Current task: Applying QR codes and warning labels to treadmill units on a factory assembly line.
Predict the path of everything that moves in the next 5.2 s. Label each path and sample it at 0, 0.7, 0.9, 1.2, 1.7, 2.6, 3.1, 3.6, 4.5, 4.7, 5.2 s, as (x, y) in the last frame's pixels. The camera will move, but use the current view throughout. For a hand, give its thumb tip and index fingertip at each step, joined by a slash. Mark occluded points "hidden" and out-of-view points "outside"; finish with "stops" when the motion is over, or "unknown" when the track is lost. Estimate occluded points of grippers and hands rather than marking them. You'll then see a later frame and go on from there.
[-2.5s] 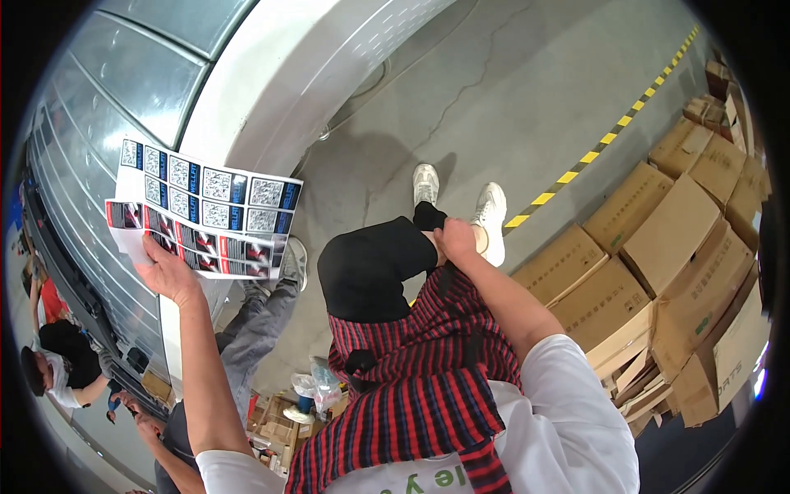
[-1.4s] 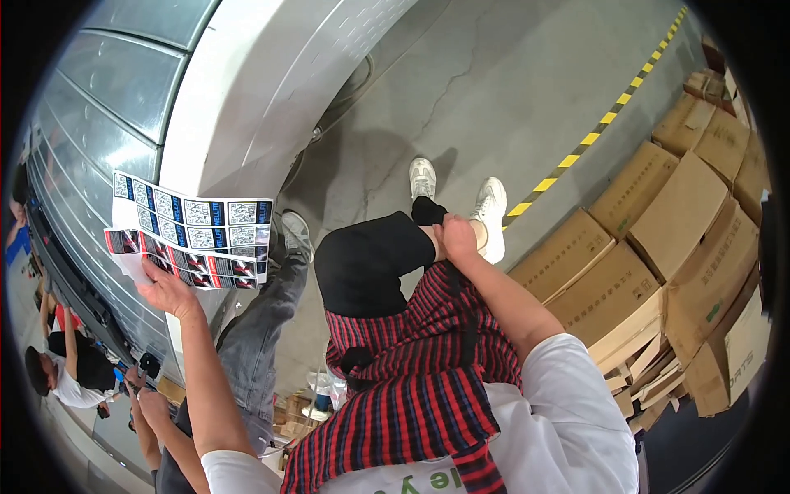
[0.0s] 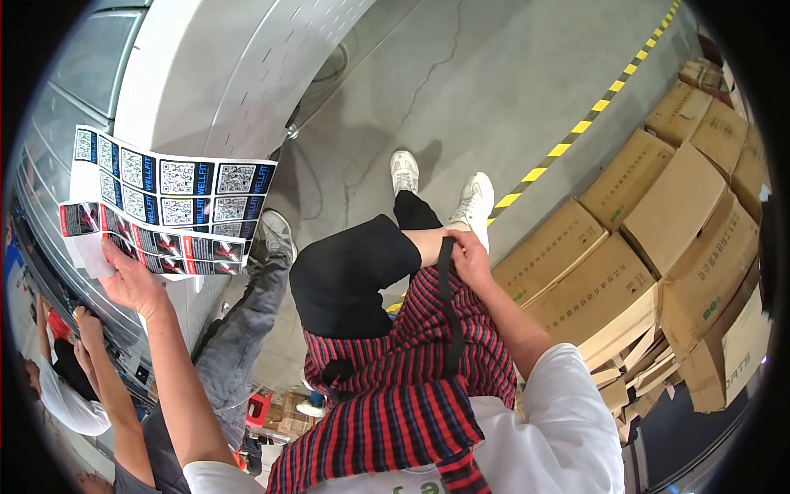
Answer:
sheets of QR code and warning stickers: (167, 212) (173, 207) (175, 204) (180, 199) (185, 188) (192, 183) (196, 190) (62, 155) hidden hidden hidden
left hand: (105, 238)/(102, 234) (106, 235)/(107, 237) (104, 234)/(103, 233) (107, 230)/(105, 230) (117, 227)/(110, 226) (128, 219)/(117, 215) (153, 223)/(136, 207) (49, 235)/(62, 200) unknown
right hand: (457, 246)/(452, 235) (456, 250)/(443, 240) (457, 241)/(451, 237) (444, 234)/(447, 235) (467, 215)/(465, 219) (485, 239)/(489, 238) (454, 179)/(455, 174) unknown

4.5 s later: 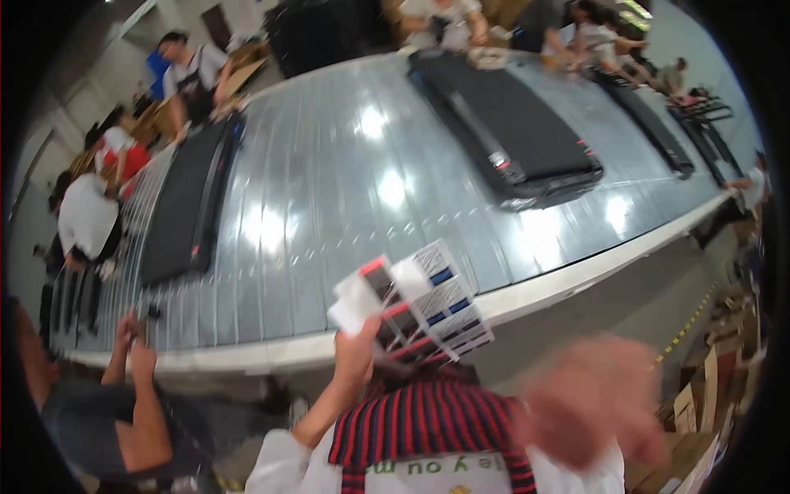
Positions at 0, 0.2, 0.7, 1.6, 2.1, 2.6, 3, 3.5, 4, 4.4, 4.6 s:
sheets of QR code and warning stickers: (413, 311) (403, 304) (422, 293) (487, 228) (439, 214) (419, 219) (418, 219) (413, 197) (404, 200) (400, 194) (402, 219)
red and black warning sticker: hidden hidden hidden hidden (449, 210) (433, 204) (439, 210) (393, 204) (387, 224) (478, 117) (442, 142)
left hand: (374, 317)/(366, 301) (375, 316)/(368, 297) (403, 295)/(400, 282) (463, 222)/(455, 215) (440, 221)/(442, 222) (424, 212)/(424, 215) (424, 210)/(428, 208) (402, 199)/(404, 204) (397, 205)/(398, 201) (386, 209)/(387, 209) (385, 223)/(384, 224)
right hand: (599, 428)/(567, 436) (423, 327)/(424, 321) (442, 300)/(446, 297) (503, 228)/(499, 238) (449, 226)/(450, 207) (437, 214)/(434, 201) (440, 214)/(439, 213) (413, 213)/(411, 201) (407, 217)/(397, 206) (460, 177)/(475, 133) (446, 198)/(449, 159)

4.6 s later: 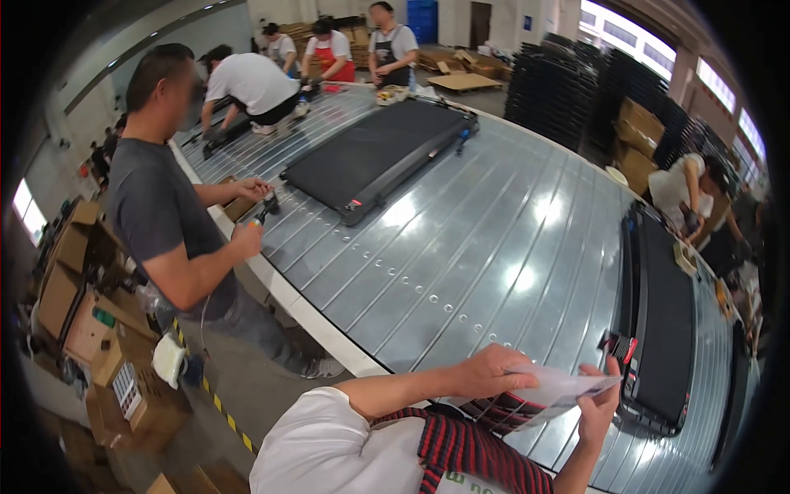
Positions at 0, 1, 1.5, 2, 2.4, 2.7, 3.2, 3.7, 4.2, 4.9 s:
sheets of QR code and warning stickers: (543, 393) (465, 376) (425, 378) (411, 387) (410, 404) (419, 433) (369, 429) (252, 382) (248, 376) (260, 287)
red and black warning sticker: (618, 347) (473, 342) (464, 358) (431, 358) (429, 374) (437, 406) (354, 386) (289, 362) (290, 347) (338, 278)
left hand: (531, 386)/(528, 379) (468, 393)/(471, 386) (404, 372)/(415, 363) (385, 376)/(398, 374) (388, 403)/(400, 395) (387, 422)/(400, 421) (337, 419)/(353, 415) (228, 377)/(235, 370) (228, 369)/(231, 359) (249, 282)/(256, 275)
right hand: (580, 398)/(608, 358) (465, 403)/(477, 359) (456, 394)/(462, 363) (431, 401)/(432, 370) (436, 413)/(433, 389) (440, 448)/(441, 419) (394, 445)/(393, 416) (303, 401)/(294, 370) (299, 383)/(290, 354) (333, 293)/(339, 289)

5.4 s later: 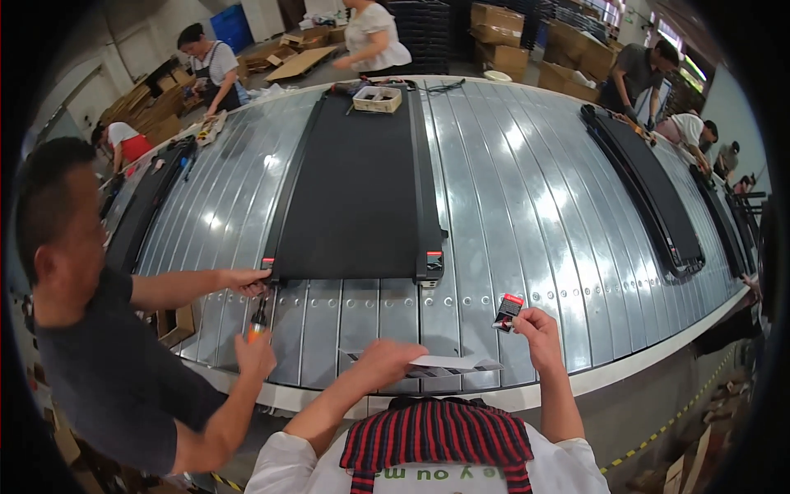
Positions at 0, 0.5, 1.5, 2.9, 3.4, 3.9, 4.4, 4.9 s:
sheets of QR code and warning stickers: (438, 364) (417, 319) (410, 293) (406, 294) (407, 296) (406, 296) (408, 295) (357, 285)
red and black warning sticker: (507, 312) (464, 259) (435, 247) (437, 245) (438, 244) (438, 246) (442, 252) (434, 237)
left hand: (409, 364)/(426, 355) (406, 305)/(411, 305) (410, 277)/(414, 273) (414, 274)/(415, 272) (416, 277)/(416, 273) (418, 277)/(416, 272) (417, 276)/(416, 274) (332, 284)/(341, 278)
right hand: (516, 321)/(517, 322) (471, 260)/(470, 264) (440, 247)/(441, 249) (443, 246)/(443, 246) (443, 246)/(445, 248) (442, 248)/(447, 251) (436, 237)/(458, 243) (433, 255)/(424, 254)

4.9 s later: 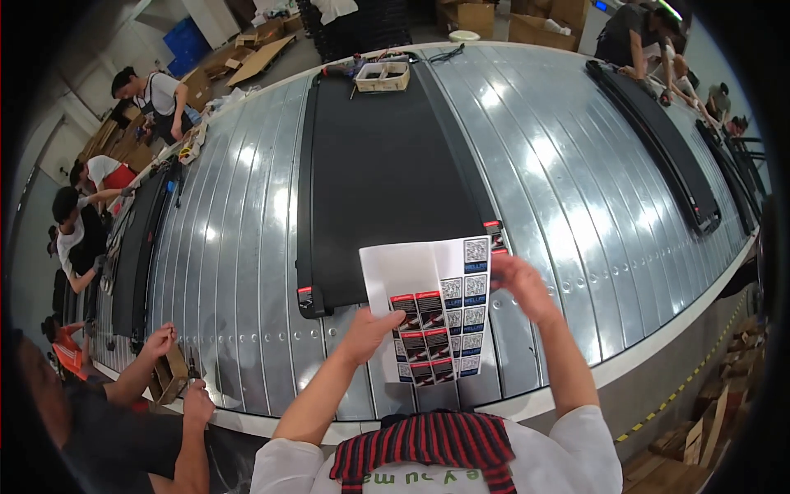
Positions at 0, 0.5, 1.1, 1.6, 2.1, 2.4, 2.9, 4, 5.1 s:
sheets of QR code and warning stickers: (430, 309) (425, 387) (404, 443) (380, 459) (355, 482) (336, 481) (336, 395) (386, 424) (270, 363)
blue and black QR code sticker: (476, 256) (441, 327) (414, 372) (383, 417) (369, 449) (346, 448) (370, 414) hidden (334, 301)
left hand: (402, 315)/(406, 302) (363, 378)/(366, 364) (369, 458)/(363, 451) (342, 476)/(341, 466) (311, 488)/(311, 479) (287, 478)/(292, 474) (313, 367)/(321, 350) (383, 414)/(373, 401) (292, 339)/(289, 335)
right hand: (512, 264)/(493, 259) (458, 357)/(451, 354) (420, 419)/(419, 384) (395, 438)/(390, 416) (377, 465)/(371, 450) (358, 464)/(356, 452) (389, 431)/(388, 433) (371, 457)/(366, 456) (339, 301)/(344, 305)

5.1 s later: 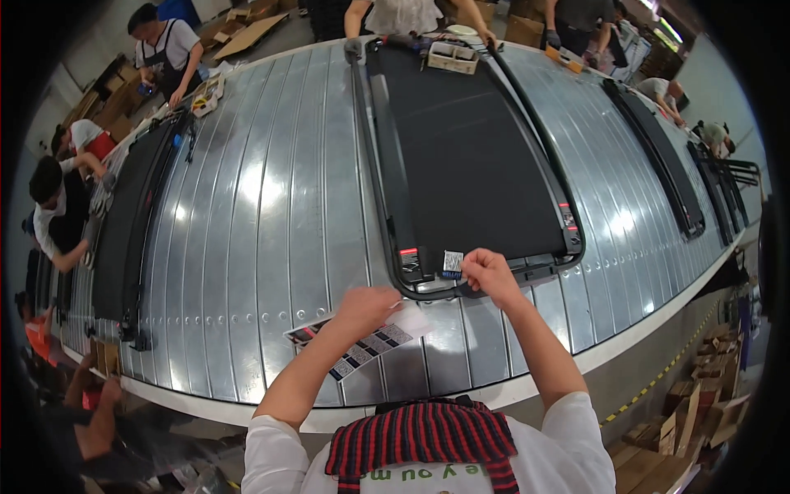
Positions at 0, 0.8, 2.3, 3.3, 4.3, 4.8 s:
sheets of QR code and warning stickers: (364, 340) (359, 316) (355, 303) (364, 322) (356, 419) (329, 423)
blue and black QR code sticker: (452, 264) (406, 236) (407, 236) hidden (392, 253) (392, 253)
left hand: (397, 308)/(389, 304) (394, 284)/(387, 282) (401, 279)/(395, 273) (358, 296)/(356, 291) outside unknown
right hand: (460, 264)/(463, 268) (414, 234)/(417, 238) (416, 235)/(420, 239) (398, 249)/(403, 229) (381, 412)/(394, 407) (352, 422)/(358, 415)

